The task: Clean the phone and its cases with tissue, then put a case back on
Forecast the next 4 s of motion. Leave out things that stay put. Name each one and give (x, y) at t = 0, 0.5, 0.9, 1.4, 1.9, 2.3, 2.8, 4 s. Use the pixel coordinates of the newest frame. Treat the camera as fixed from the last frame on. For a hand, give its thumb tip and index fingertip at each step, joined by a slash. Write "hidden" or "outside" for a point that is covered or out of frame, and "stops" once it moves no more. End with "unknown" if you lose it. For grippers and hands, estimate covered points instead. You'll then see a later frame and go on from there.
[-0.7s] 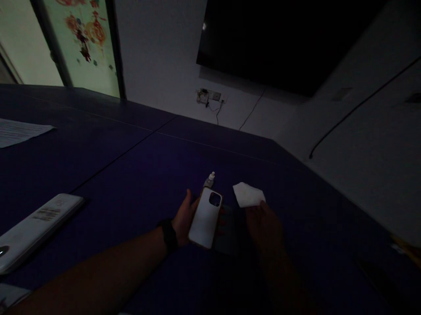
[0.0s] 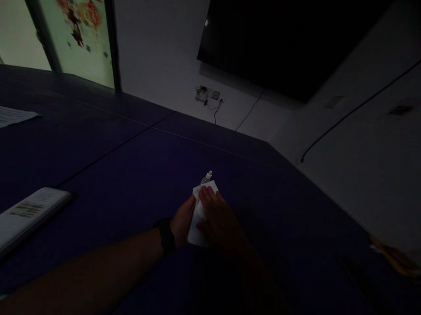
phone case with white interior and patterned back: (198, 224) (200, 216) (199, 219) (201, 213) (197, 207) (199, 205) stops
white tissue: (205, 194) (201, 201) (203, 204) (206, 205) (200, 207) stops
left hand: (200, 192)/(217, 198) (198, 191)/(215, 196) (198, 191)/(215, 195) (196, 191)/(214, 195) (192, 189)/(210, 195) stops
right hand: (193, 224)/(197, 192) (190, 236)/(197, 197) (190, 230)/(195, 197) (190, 227)/(197, 196) (182, 246)/(188, 206) (186, 233)/(191, 206) (175, 245)/(188, 207) (183, 235)/(192, 205)

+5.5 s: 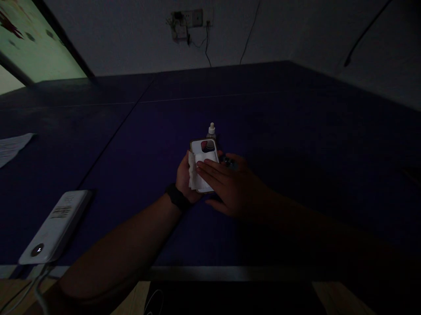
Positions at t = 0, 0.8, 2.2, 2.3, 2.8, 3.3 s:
white tissue: (199, 170) (199, 175) (201, 178) (202, 177) (207, 180) (202, 183)
left hand: (192, 150)/(217, 149) (189, 150)/(208, 142) (186, 148)/(212, 147) (183, 147)/(206, 142) (182, 146)/(206, 140) (180, 148)/(202, 138)
right hand: (206, 196)/(197, 169) (204, 202)/(197, 176) (204, 200)/(194, 184) (206, 197)/(195, 186) (209, 189)/(205, 191) (208, 191)/(202, 194)

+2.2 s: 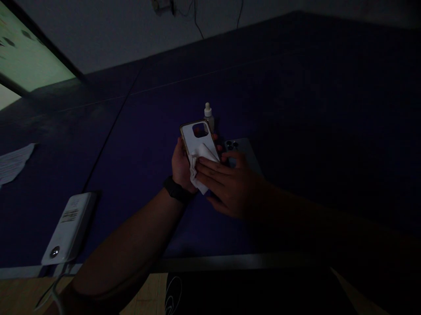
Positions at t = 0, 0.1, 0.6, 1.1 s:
left hand: (182, 137)/(211, 132) (178, 136)/(203, 128) (176, 136)/(202, 125) (174, 137)/(198, 123)
right hand: (207, 190)/(194, 176) (209, 187)/(195, 177) (211, 178)/(207, 181) (210, 180)/(205, 184)

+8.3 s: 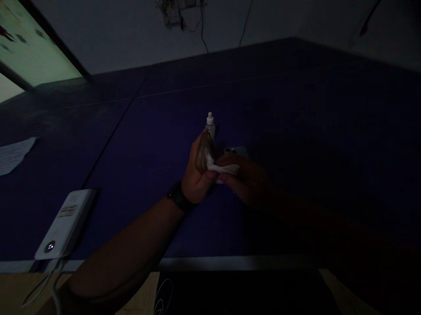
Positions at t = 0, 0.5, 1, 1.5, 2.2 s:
white tissue: (221, 169) (209, 192) (243, 140) (209, 184) (210, 183)
left hand: (209, 171)/(205, 131) (193, 170)/(210, 136) (184, 156)/(203, 133) stops
right hand: (218, 173)/(213, 171) (212, 188)/(209, 190) (235, 158)/(232, 155) (211, 186)/(209, 189) (211, 183)/(209, 188)

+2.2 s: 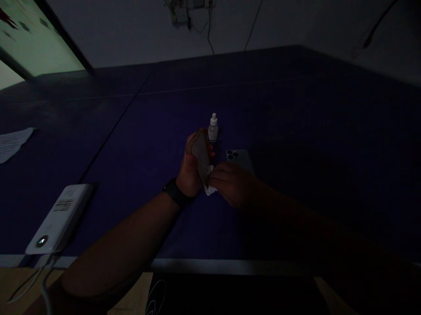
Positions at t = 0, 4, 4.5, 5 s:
phone case with white interior and patterned back: (202, 158) hidden (195, 174) (197, 170)
white tissue: (210, 184) (208, 176) (202, 191) (233, 171)
right hand: (212, 184)/(208, 189) (205, 188)/(204, 192) (203, 199)/(202, 201) (219, 179)/(218, 173)

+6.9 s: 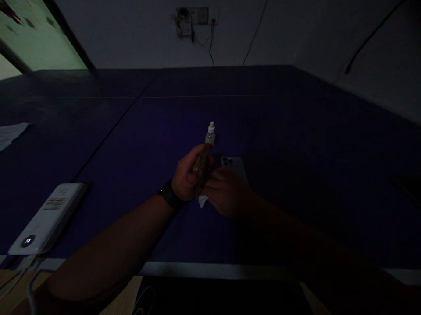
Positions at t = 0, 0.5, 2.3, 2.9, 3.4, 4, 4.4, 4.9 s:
phone case with white interior and patterned back: (202, 168) hidden (194, 186) (197, 181) (200, 184) stops
white tissue: (203, 200) (205, 188) (205, 181) (219, 169) (232, 157) (229, 155) (232, 153) (230, 149)
right hand: (203, 191)/(202, 193) (207, 188)/(205, 190) (205, 184)/(202, 187) (218, 171)/(213, 172) (235, 153)/(230, 154) (235, 151)/(226, 159) (238, 148)/(229, 154) (236, 146)/(227, 147)

